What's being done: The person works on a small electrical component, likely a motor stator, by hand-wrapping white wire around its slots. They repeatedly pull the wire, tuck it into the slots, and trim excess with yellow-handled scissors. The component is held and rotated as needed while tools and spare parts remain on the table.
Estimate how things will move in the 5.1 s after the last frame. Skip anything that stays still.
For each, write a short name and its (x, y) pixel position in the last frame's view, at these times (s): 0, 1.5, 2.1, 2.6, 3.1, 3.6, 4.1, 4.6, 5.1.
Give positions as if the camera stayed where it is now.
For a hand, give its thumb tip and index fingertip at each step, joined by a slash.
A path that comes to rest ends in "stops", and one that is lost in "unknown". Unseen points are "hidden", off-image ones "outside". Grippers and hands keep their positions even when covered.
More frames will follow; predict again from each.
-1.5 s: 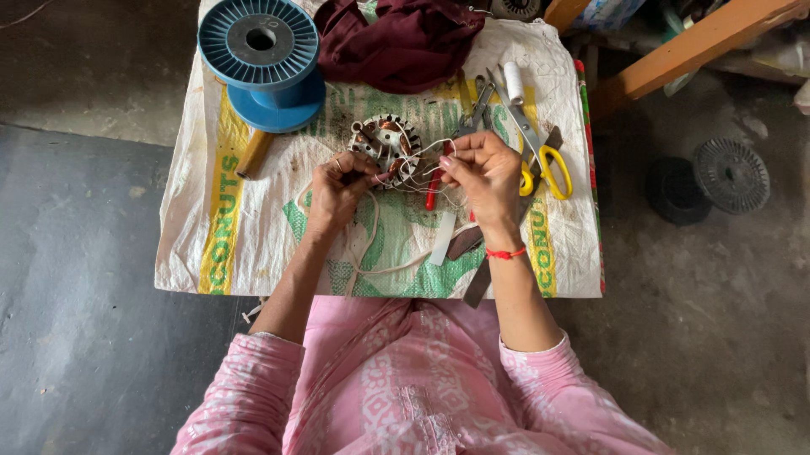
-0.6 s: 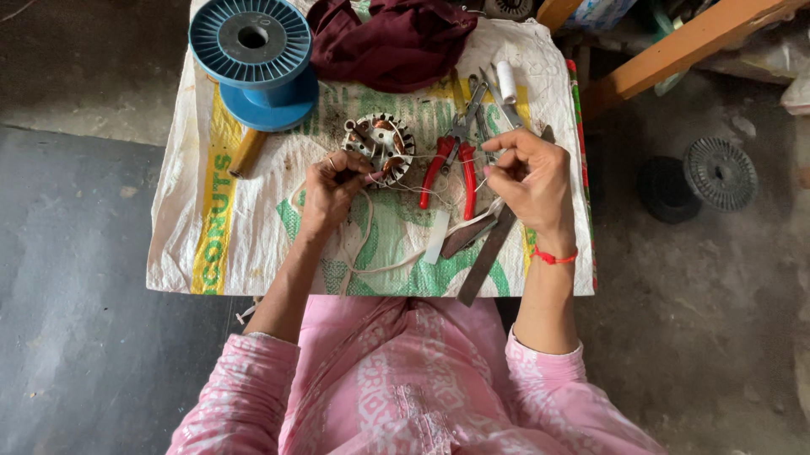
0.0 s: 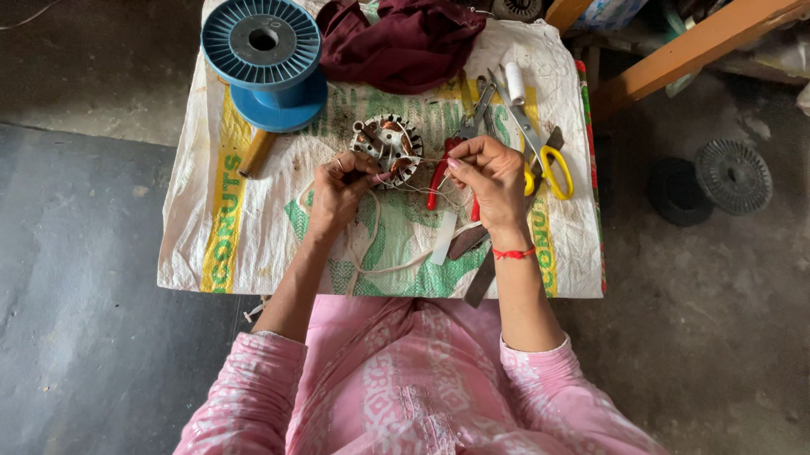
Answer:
thin white binding string: (428, 187) (411, 199) (478, 214) (457, 200) (421, 187) (434, 194) (446, 212) (411, 194) (393, 196)
right hand: (452, 163)/(455, 158) (414, 231)/(403, 225) (612, 231)/(609, 232) (526, 151)/(524, 153) (439, 189)/(445, 190) (461, 216)/(466, 213) (499, 215)/(506, 191) (424, 203)/(432, 199) (394, 207)/(398, 211)

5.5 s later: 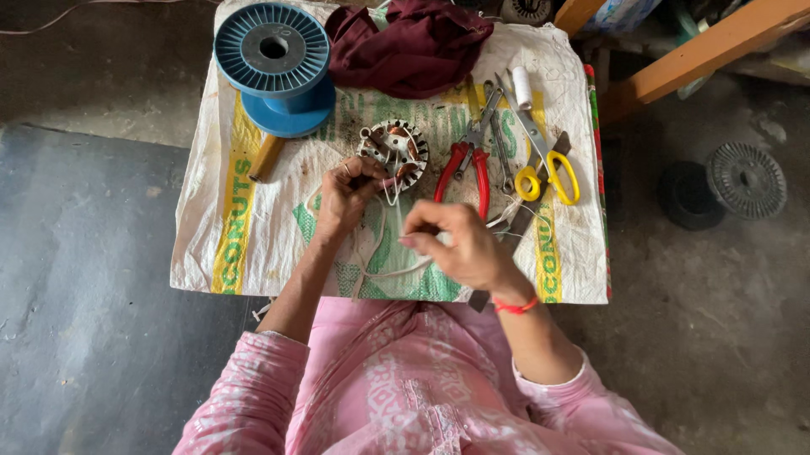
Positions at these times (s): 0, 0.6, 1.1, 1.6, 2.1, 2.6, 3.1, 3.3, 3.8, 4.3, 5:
thin white binding string: (394, 201) (402, 196) (390, 192) (390, 209) (391, 193) (404, 207) (417, 198) (401, 208) (402, 183) (404, 184) (415, 182)
left hand: (381, 184)/(380, 181) (384, 184)/(382, 181) (386, 185)/(384, 181) (385, 182)/(383, 179) (386, 177)/(384, 175) (387, 178)/(382, 176) (385, 179)/(383, 177) (385, 180)/(381, 177) (379, 182)/(380, 178) (393, 192)/(385, 176) (411, 188)/(364, 135)
right hand: (404, 239)/(409, 241) (415, 208)/(430, 199) (396, 200)/(408, 205) (394, 208)/(405, 216) (372, 217)/(401, 207) (411, 221)/(419, 226) (434, 212)/(429, 201) (408, 226)/(407, 225) (410, 185)/(409, 199) (410, 189)/(410, 185) (409, 187)/(412, 182)

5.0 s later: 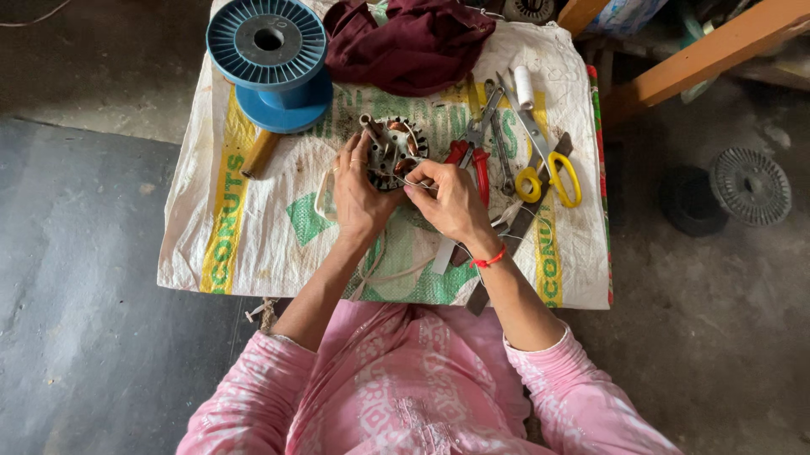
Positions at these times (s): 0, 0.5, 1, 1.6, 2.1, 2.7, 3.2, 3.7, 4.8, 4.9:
thin white binding string: (413, 183) (400, 184) (406, 183) (399, 195) (400, 197) (401, 197) (407, 190) (403, 188) (391, 189) (392, 191)
left hand: (408, 189)/(362, 134) (396, 196)/(364, 144) (389, 191)/(378, 167) (384, 193)/(378, 168) (386, 199)/(393, 161) (395, 197)/(394, 164) (393, 195)/(390, 165) (391, 191)/(387, 168) (387, 183)/(388, 167) (385, 182)/(388, 168)
right hand: (406, 188)/(410, 183) (395, 190)/(398, 186) (393, 187)/(397, 185) (393, 196)/(396, 194) (395, 199)/(395, 198) (399, 199)/(402, 198) (398, 192)/(403, 193) (396, 190)/(399, 190) (391, 189)/(390, 191) (392, 189)/(389, 191)

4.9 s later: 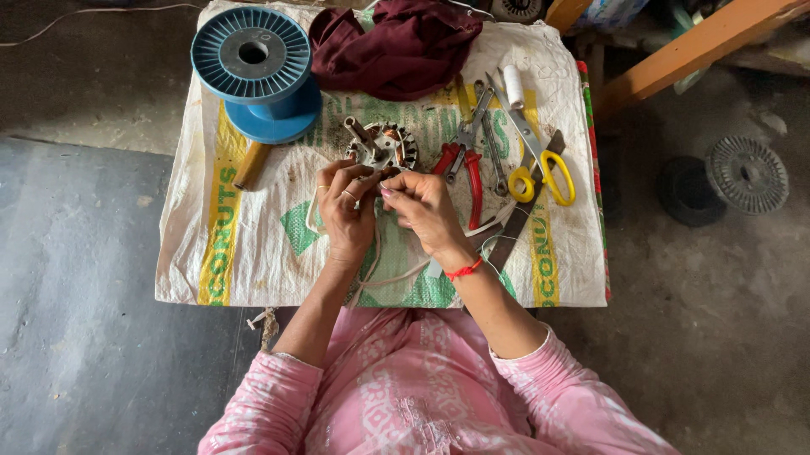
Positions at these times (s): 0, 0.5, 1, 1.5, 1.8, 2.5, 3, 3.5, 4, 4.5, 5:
thin white binding string: (383, 192) (411, 175) (470, 217) (414, 164) (431, 188) (415, 165) (412, 230) (478, 236) (479, 237) (485, 237) (488, 235)
left hand: (377, 183)/(378, 169) (372, 194)/(376, 183) (373, 196)/(382, 184) stops
right hand: (384, 190)/(381, 192) (424, 140)/(429, 147) (398, 155)/(393, 139) (386, 141)/(391, 136) (376, 147)/(377, 138) (383, 124)/(381, 120) (444, 287)/(446, 278) (514, 180)/(516, 172) (506, 192)/(508, 193) (500, 187)/(504, 188) (506, 192)/(517, 182)

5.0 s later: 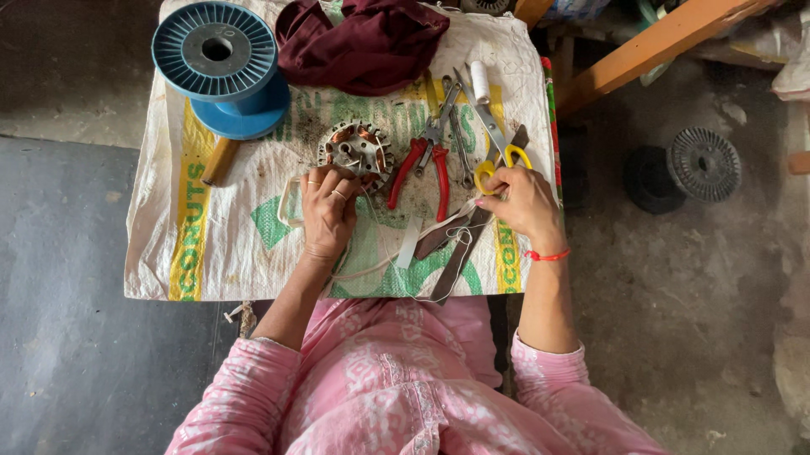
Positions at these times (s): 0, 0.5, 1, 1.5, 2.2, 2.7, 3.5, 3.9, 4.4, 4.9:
round motor stator with copper windings: (356, 155) (356, 158) (354, 155) (357, 156) (358, 158) (362, 160) (365, 162) (365, 162) (364, 161) (373, 163)
thin white binding string: (459, 235) (461, 240) (405, 233) (390, 230) (379, 210) (380, 208) (380, 208) (380, 205) (377, 215) (390, 218)
left hand: (357, 188)/(359, 182) (351, 190)/(354, 186) (350, 184)/(353, 182) (352, 185)/(354, 182) (360, 188)/(359, 183) (363, 193)/(365, 186) (360, 198)/(366, 184) (359, 201)/(367, 185) (360, 196)/(368, 184) (366, 199)/(373, 191)
right hand: (477, 194)/(487, 184) (458, 157)/(458, 148) (408, 183)/(417, 184) (407, 188)/(418, 200) (402, 198)/(409, 205) (387, 207)/(391, 210) (381, 200)/(384, 205) (376, 195)/(385, 193) (380, 195)/(391, 189) (386, 175)/(385, 153)

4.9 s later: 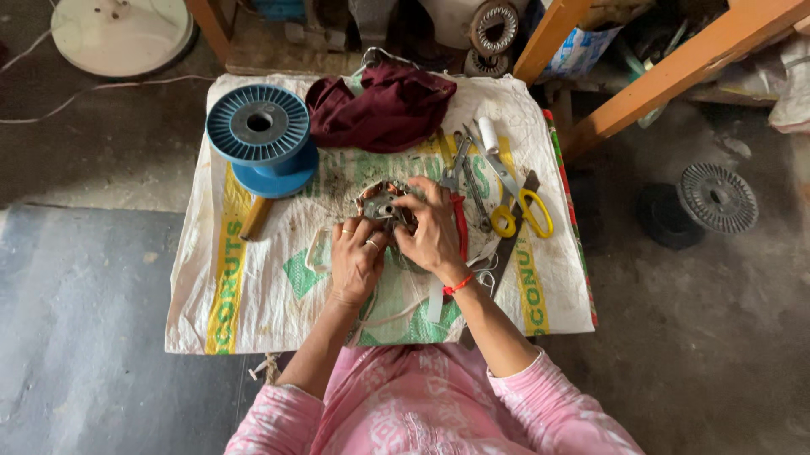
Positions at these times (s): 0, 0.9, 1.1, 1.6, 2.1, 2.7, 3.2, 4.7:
round motor stator with copper windings: (387, 211) (399, 235) (391, 213) (382, 202) (382, 203) (387, 199) (395, 208) (385, 195)
thin white binding string: (405, 262) (418, 280) (406, 254) (400, 244) (402, 242) (405, 242) (408, 249) (401, 237)
left hand: (383, 245)/(389, 237) (392, 274)/(399, 265) (388, 245)/(397, 239) (380, 233)/(384, 226) (381, 234)/(387, 227) (382, 234)/(389, 228) (388, 245)/(395, 236) (382, 229)/(390, 218)
right hand: (400, 222)/(398, 202) (439, 240)/(442, 229) (406, 218)/(399, 204) (401, 210)/(392, 199) (402, 212)/(397, 200) (423, 188)/(420, 186) (419, 243)/(417, 239) (407, 239)/(413, 238)

